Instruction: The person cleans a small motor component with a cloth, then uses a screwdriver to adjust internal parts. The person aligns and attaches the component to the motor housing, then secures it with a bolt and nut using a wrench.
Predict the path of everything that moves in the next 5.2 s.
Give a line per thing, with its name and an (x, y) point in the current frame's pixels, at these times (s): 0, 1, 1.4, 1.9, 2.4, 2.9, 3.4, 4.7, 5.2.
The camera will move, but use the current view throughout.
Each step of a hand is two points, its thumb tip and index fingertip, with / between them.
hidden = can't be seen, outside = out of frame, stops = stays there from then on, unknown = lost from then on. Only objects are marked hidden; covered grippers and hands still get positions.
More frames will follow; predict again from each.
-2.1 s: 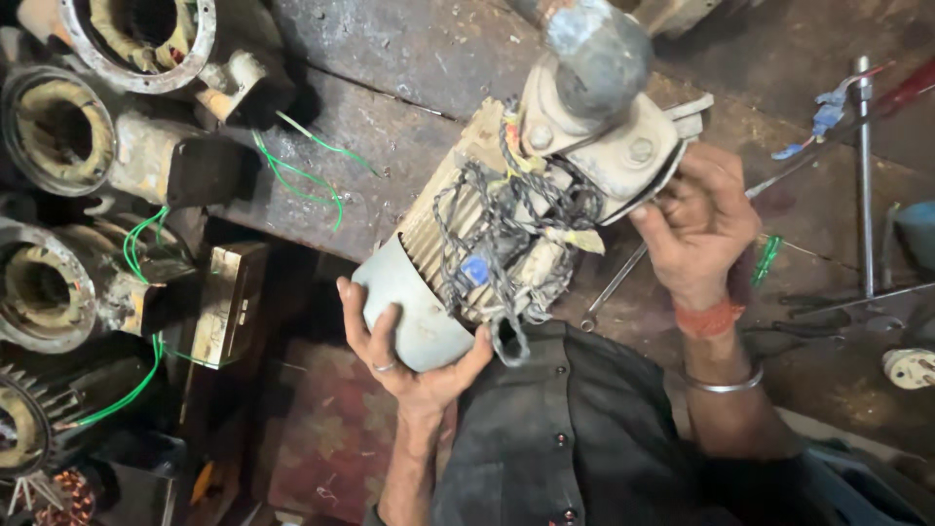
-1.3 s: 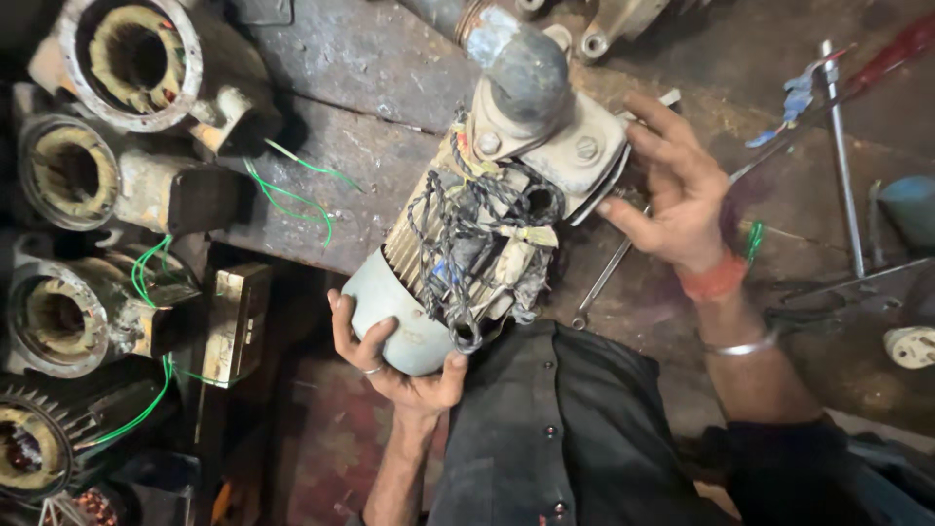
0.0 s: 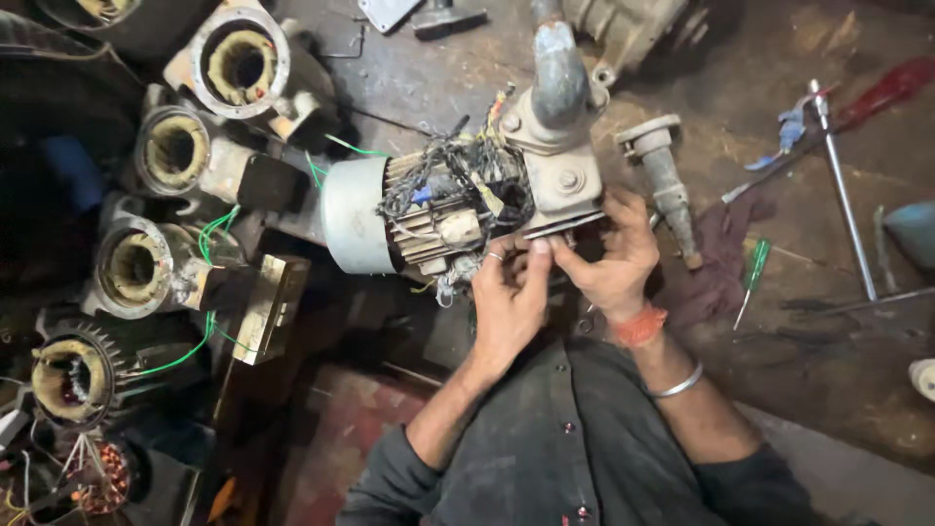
oval valve plate with gasket: (564, 226) (548, 224) (548, 226) (554, 232) (544, 265) (504, 267) (511, 265) (548, 282) (576, 297)
left hand: (540, 245)/(530, 236) (524, 240)/(519, 226) (524, 237)/(512, 215) (526, 255)/(502, 228) (496, 285)/(498, 265) (464, 288)/(467, 272) (464, 286)/(468, 273) (509, 301)/(501, 288) (522, 312)/(513, 299)
right hand: (543, 239)/(591, 194) (576, 224)/(587, 190) (573, 227)/(586, 196) (582, 237)/(599, 205) (597, 265)/(605, 242) (500, 350)/(530, 267) (503, 361)/(536, 272) (540, 335)/(562, 307) (590, 325)/(594, 260)

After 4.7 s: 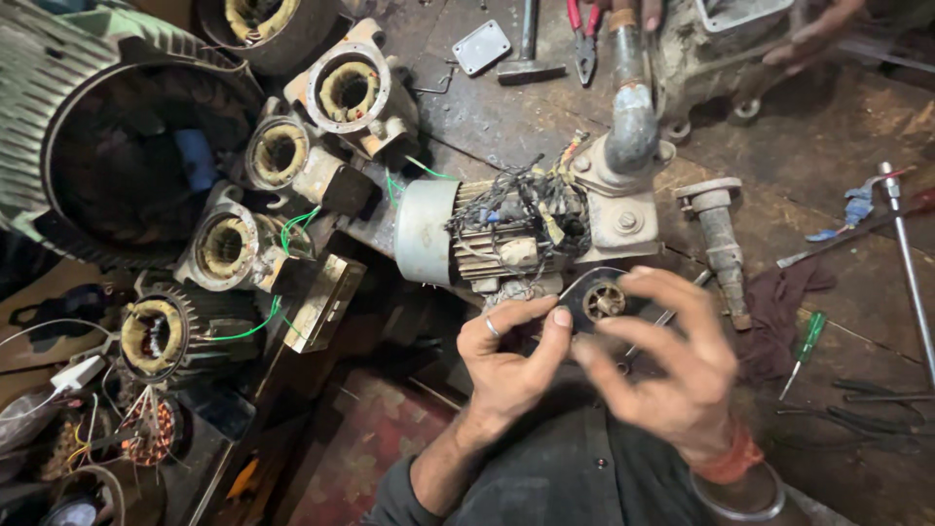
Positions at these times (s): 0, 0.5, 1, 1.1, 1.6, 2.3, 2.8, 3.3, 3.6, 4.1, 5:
oval valve plate with gasket: (602, 300) (627, 317) (624, 320) (615, 328) (609, 344) (604, 272) (603, 261) (606, 261) (599, 270) stops
left hand: (560, 313)/(554, 300) (573, 322)/(567, 308) (572, 329)/(567, 315) (564, 334)/(562, 322) (557, 370)/(565, 361) (565, 291)/(568, 273) (560, 275)/(564, 258) (570, 276)/(555, 258) (565, 274)/(551, 258) (582, 288)/(559, 259) (590, 273)/(575, 247)
right hand: (587, 347)/(614, 321) (636, 347)/(649, 286) (622, 348)/(652, 296) (615, 360)/(651, 307) (852, 320)/(875, 305) (639, 281)/(642, 266) (638, 265)/(640, 254) (629, 265)/(667, 232) (620, 275)/(641, 243) (620, 270)/(648, 248) (616, 279)/(645, 243)

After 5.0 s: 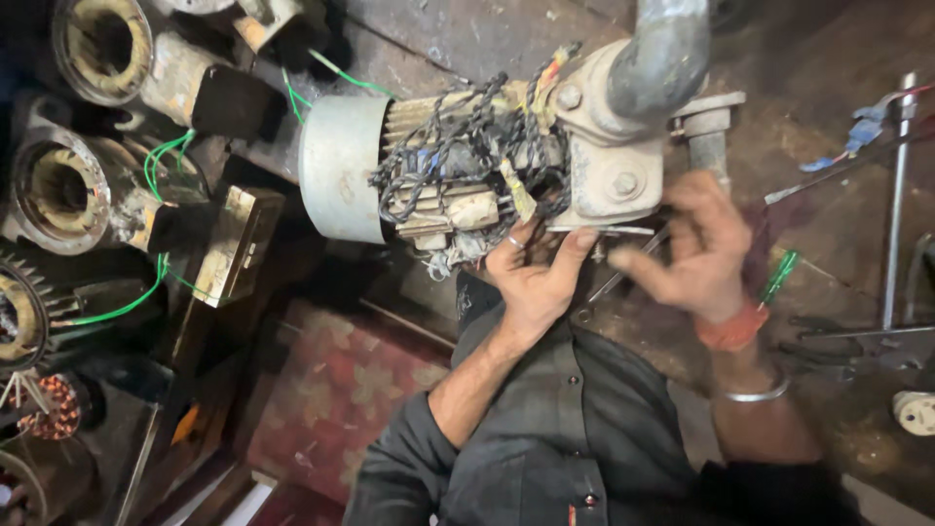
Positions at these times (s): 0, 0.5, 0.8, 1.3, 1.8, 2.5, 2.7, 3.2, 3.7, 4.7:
electric pump motor with pipe elbow: (489, 164) (489, 164) (489, 164) (489, 164) (489, 164) (489, 164) (489, 164) (489, 164) (489, 164) (510, 178)
oval valve plate with gasket: (600, 229) (613, 225) (609, 232) (609, 237) (611, 225) (616, 236) (616, 232) (619, 235) (626, 241) (634, 243)
left hand: (587, 233)/(569, 198) (602, 230)/(572, 194) (591, 233)/(569, 201) (585, 231)/(569, 211) (585, 230)/(580, 211) (585, 243)/(577, 211) (556, 262)/(564, 219) (616, 253)/(583, 221) (595, 267)/(581, 228) (602, 256)/(586, 229)
right hand: (626, 253)/(663, 203) (616, 234)/(667, 191) (622, 240)/(664, 194) (701, 238)/(656, 199) (768, 229)/(671, 210) (766, 240)/(673, 213) (765, 236)/(680, 216) (757, 222)/(677, 211) (701, 225)/(722, 190) (728, 215)/(687, 192)

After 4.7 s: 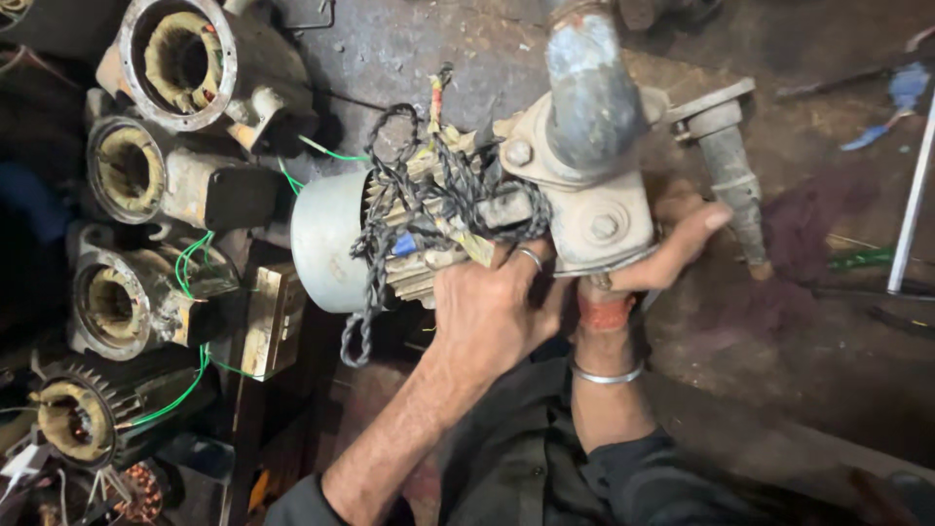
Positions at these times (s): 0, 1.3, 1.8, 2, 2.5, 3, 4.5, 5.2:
electric pump motor with pipe elbow: (475, 219) (477, 214) (471, 214) (475, 215) (471, 215) (470, 221) (455, 227) (459, 227)
oval valve plate with gasket: (603, 266) (590, 255) (585, 248) stops
left hand: (570, 285)/(547, 260) (561, 281)/(539, 239) (554, 272)/(534, 238) (550, 275)/(541, 238) (561, 285)/(535, 237) (555, 275)/(545, 242) (564, 262)/(529, 247) (565, 259)/(530, 241)
right hand: (696, 221)/(657, 203) (712, 255)/(635, 200) (729, 251)/(630, 199) (722, 250)/(634, 203) (730, 245)/(632, 199) (715, 231)/(656, 177) (601, 262)/(621, 216) (612, 258)/(629, 212)

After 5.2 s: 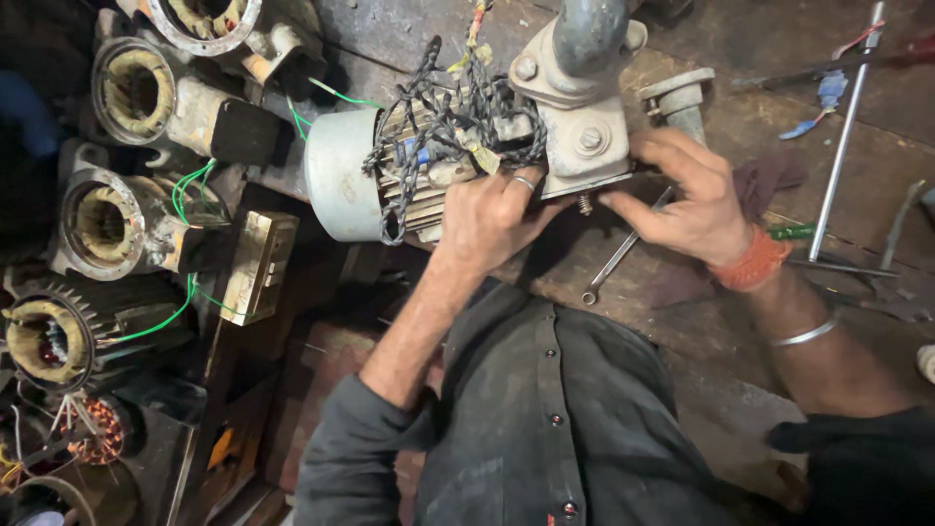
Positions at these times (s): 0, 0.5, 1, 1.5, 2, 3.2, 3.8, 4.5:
left hand: (570, 198)/(540, 177) (564, 208)/(547, 177) (562, 208)/(541, 173) (563, 207)/(545, 186) (565, 205)/(545, 179) (550, 209)/(539, 173) (543, 211)/(551, 174) (539, 197)/(564, 185)
right hand: (612, 198)/(634, 152) (600, 193)/(635, 155) (604, 195)/(638, 143) (601, 196)/(645, 169) (597, 195)/(639, 167) (587, 210)/(628, 151) (626, 196)/(638, 148) (631, 172)/(607, 176)

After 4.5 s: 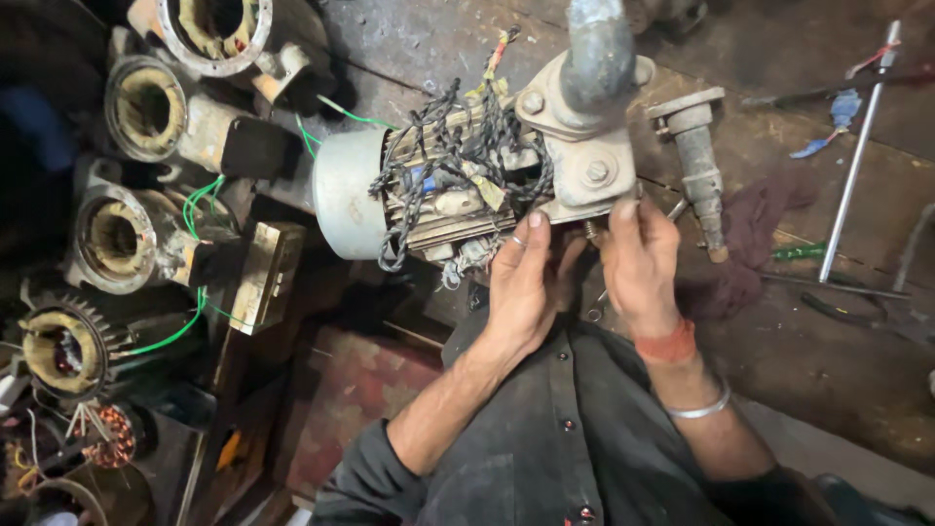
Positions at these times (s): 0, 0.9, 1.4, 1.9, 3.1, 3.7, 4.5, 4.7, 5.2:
oval valve plate with gasket: (587, 212) (590, 212) (595, 214) (595, 206) (589, 212) (590, 212) (593, 206) (589, 200) (600, 192)
left hand: (537, 223)/(562, 210) (569, 246)/(535, 199) (561, 227)/(549, 205) (568, 233)/(549, 196) (574, 242)/(543, 200) (561, 228)/(544, 206) (566, 218)/(544, 201) (567, 213)/(543, 198) (571, 207)/(550, 185)
right hand: (628, 199)/(605, 200) (611, 218)/(636, 170) (605, 211)/(635, 178) (612, 219)/(632, 167) (619, 208)/(629, 177) (617, 225)/(634, 182) (818, 211)/(822, 200) (892, 273)/(907, 264) (851, 337)/(877, 321)

